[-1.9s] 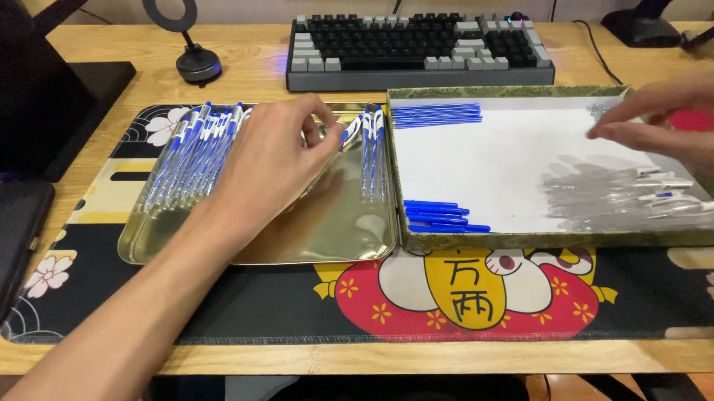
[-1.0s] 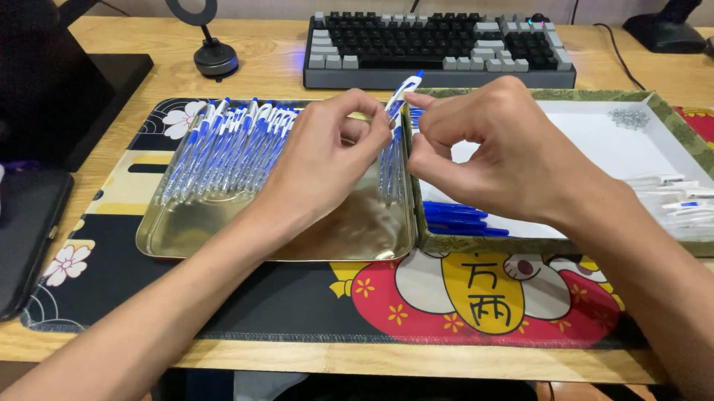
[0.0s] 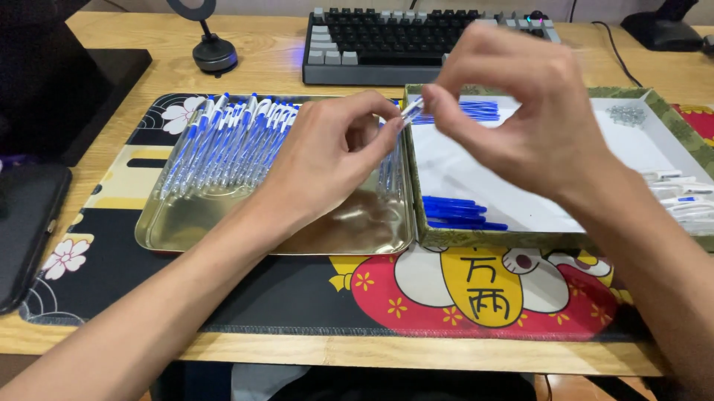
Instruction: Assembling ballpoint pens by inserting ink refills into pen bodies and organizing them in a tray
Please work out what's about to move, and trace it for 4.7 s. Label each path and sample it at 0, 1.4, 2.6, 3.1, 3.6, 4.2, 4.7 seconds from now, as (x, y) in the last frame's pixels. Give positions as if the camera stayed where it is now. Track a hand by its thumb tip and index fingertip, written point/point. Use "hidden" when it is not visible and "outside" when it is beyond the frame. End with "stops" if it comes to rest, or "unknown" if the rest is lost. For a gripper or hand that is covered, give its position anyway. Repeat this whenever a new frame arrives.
clear pen barrel with white clip: (396, 121) (370, 100) (377, 111) (383, 99) (404, 126) (387, 110) (387, 112)
thin blue ink refill: hidden hidden (450, 119) (511, 98) (452, 120) (459, 99) (454, 108)
left hand: (405, 125)/(396, 139) (372, 97)/(380, 112) (380, 115)/(384, 106) (382, 102)/(385, 102) (390, 133)/(405, 120) (374, 111)/(381, 106) (377, 109)/(380, 107)
right hand: (421, 92)/(435, 113) (453, 217)/(454, 222) (484, 133)/(469, 137) (557, 117)/(540, 120) (493, 131)/(477, 134) (497, 105)/(503, 92) (481, 107)/(482, 97)

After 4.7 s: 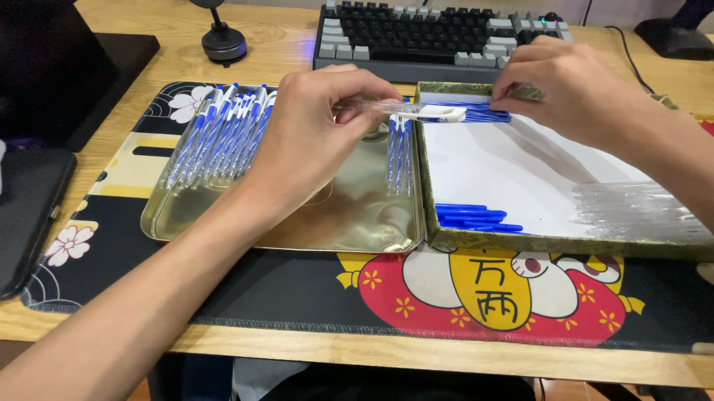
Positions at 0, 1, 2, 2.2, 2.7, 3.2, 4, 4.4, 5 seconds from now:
clear pen barrel with white clip: (406, 109) (430, 126) (425, 136) (424, 135) (426, 137) (436, 173) (654, 211) hidden hidden
left hand: (396, 106)/(400, 103) (415, 127)/(420, 136) (409, 136)/(420, 139) (403, 136)/(423, 139) (405, 141)/(422, 143) (421, 161)/(424, 159) (397, 135)/(417, 131) (399, 128)/(415, 127) (399, 121)/(416, 123)
right hand: (496, 108)/(498, 98) (438, 136)/(426, 123) (624, 123)/(631, 113) (626, 122)/(634, 112) (587, 79)/(589, 82) (456, 187)/(441, 173) (706, 218)/(675, 200) (669, 198)/(640, 178) (611, 216)/(592, 211)

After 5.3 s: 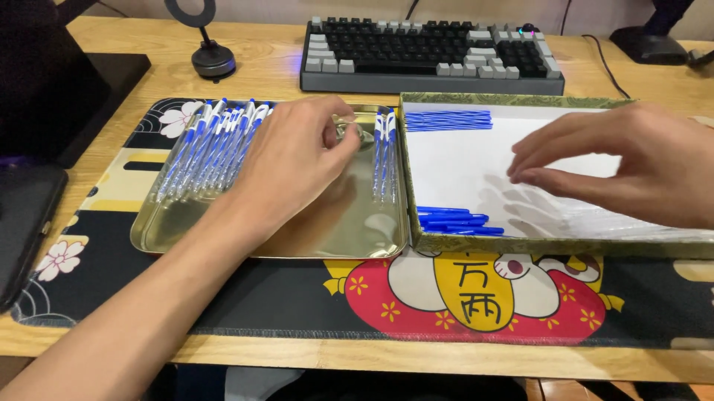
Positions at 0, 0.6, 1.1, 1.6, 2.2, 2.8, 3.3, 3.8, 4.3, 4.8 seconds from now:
clear pen barrel with white clip: hidden (377, 153) (350, 140) (381, 119) (387, 130) (415, 139) (393, 132) (379, 128) (381, 132) (384, 155)
blue pen plunger: hidden hidden (374, 100) (406, 76) (419, 91) (463, 132) (520, 105) (450, 218) (444, 211) (444, 211)
thin blue ink refill: hidden hidden hidden hidden hidden hidden (389, 135) (379, 130) (381, 134) (390, 157)
left hand: (347, 130)/(352, 135) (385, 162)/(352, 169) (372, 129)/(340, 167) (394, 119)/(376, 136) (367, 149)/(365, 143) (424, 149)/(415, 147) (373, 151)/(390, 141) (362, 146)/(375, 127) (369, 150)/(382, 130) (362, 153)/(389, 141)
right hand: (532, 183)/(507, 185) (425, 142)/(430, 149) (421, 139)/(419, 146) (390, 161)/(410, 178) (390, 154)/(417, 175) (469, 144)/(457, 131) (546, 111)/(530, 98) (462, 224)/(447, 223) (466, 200)/(451, 205) (435, 189)/(424, 175)

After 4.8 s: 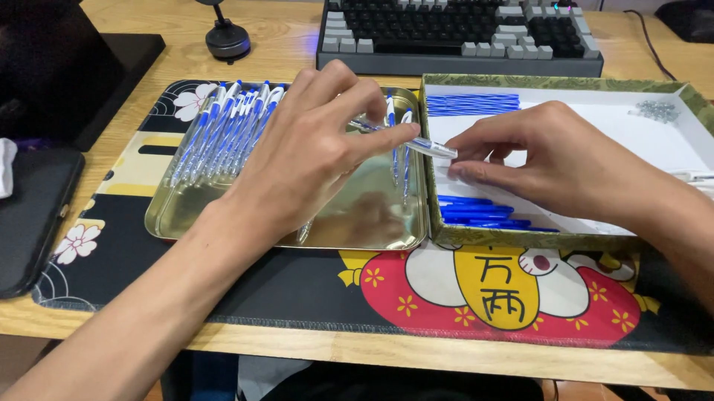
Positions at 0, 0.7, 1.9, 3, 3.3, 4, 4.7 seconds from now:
clear pen barrel with white clip: (404, 139) (385, 84) (369, 64) (372, 73) (373, 73) (392, 119) (398, 108)
thin blue ink refill: (411, 141) (502, 80) (479, 121) (459, 113) (470, 110) stops
small metal spring: hidden hidden (432, 43) (436, 56) (437, 57) (449, 125) (638, 106)
left hand: (380, 138)/(410, 124) (359, 94)/(373, 73) (353, 84)/(362, 71) (358, 90)/(367, 81) (358, 93)/(370, 80) (373, 127)/(400, 105) (378, 118)/(399, 98)
right hand: (457, 176)/(445, 162) (557, 89)/(539, 94) (535, 137)/(532, 130) (499, 126)/(483, 122) (503, 129)/(488, 128) (459, 140)/(442, 126) (639, 98)/(645, 89)

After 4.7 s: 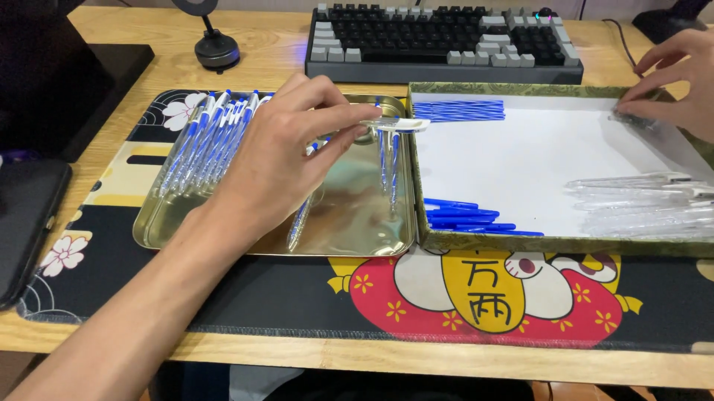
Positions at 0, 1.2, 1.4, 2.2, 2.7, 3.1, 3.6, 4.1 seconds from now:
clear pen barrel with white clip: (377, 124) (385, 151) (451, 138) (662, 205) hidden hidden hidden hidden
clear pen barrel with white clip: (382, 147) (382, 147) (382, 147) (382, 147) (382, 147) (366, 154) (400, 99) (393, 98)
blue pen plunger: hidden hidden hidden hidden hidden (396, 112) (434, 58) (426, 51)
left hand: (363, 130)/(382, 110) (377, 156)/(396, 134) (379, 152)/(391, 119) (362, 136)/(382, 126) (365, 142)/(332, 172) (380, 154)/(344, 158) (413, 101)/(406, 130) (408, 100)/(399, 122)
right hand: (618, 105)/(623, 97) (416, 177)/(404, 151) (507, 149)/(492, 130) unknown

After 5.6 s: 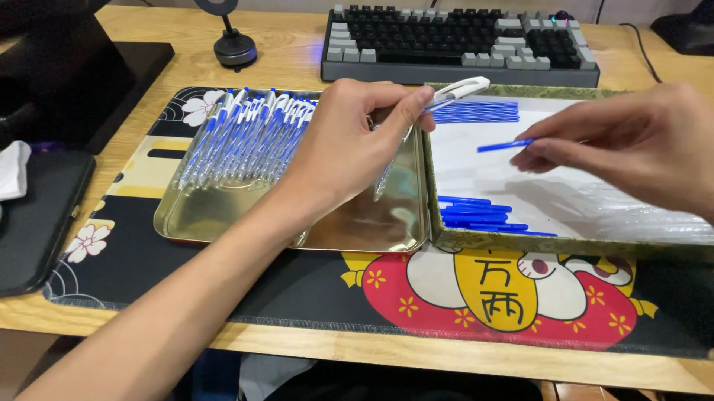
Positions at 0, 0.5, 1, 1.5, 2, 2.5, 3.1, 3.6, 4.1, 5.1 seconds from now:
clear pen barrel with white clip: (435, 100) (434, 106) (428, 117) (422, 131) (410, 112) (421, 81) (444, 96) (419, 82) (418, 88) (417, 89)
blue pen plunger: (507, 145) (467, 205) (463, 198) stops
thin blue ink refill: (435, 104) (434, 110) (428, 119) (433, 134) (476, 119) (538, 98) (479, 116) (474, 122) (474, 122) hidden
left hand: (431, 90)/(430, 136) (434, 99)/(435, 131) (436, 113)/(435, 127) (430, 140)/(434, 127) (421, 123)/(425, 106) (421, 90)/(415, 96) (447, 133)/(432, 136) (422, 104)/(409, 116) (421, 108)/(405, 123) (418, 108)/(404, 120)
right hand: (535, 151)/(519, 143) (496, 219)/(471, 213) (500, 181)/(483, 185) (473, 164)/(463, 158) (522, 134)/(513, 128) (588, 111)/(576, 109) (527, 124)/(518, 118) (538, 118)/(538, 110) (512, 105)/(516, 97) (475, 145)/(468, 141)

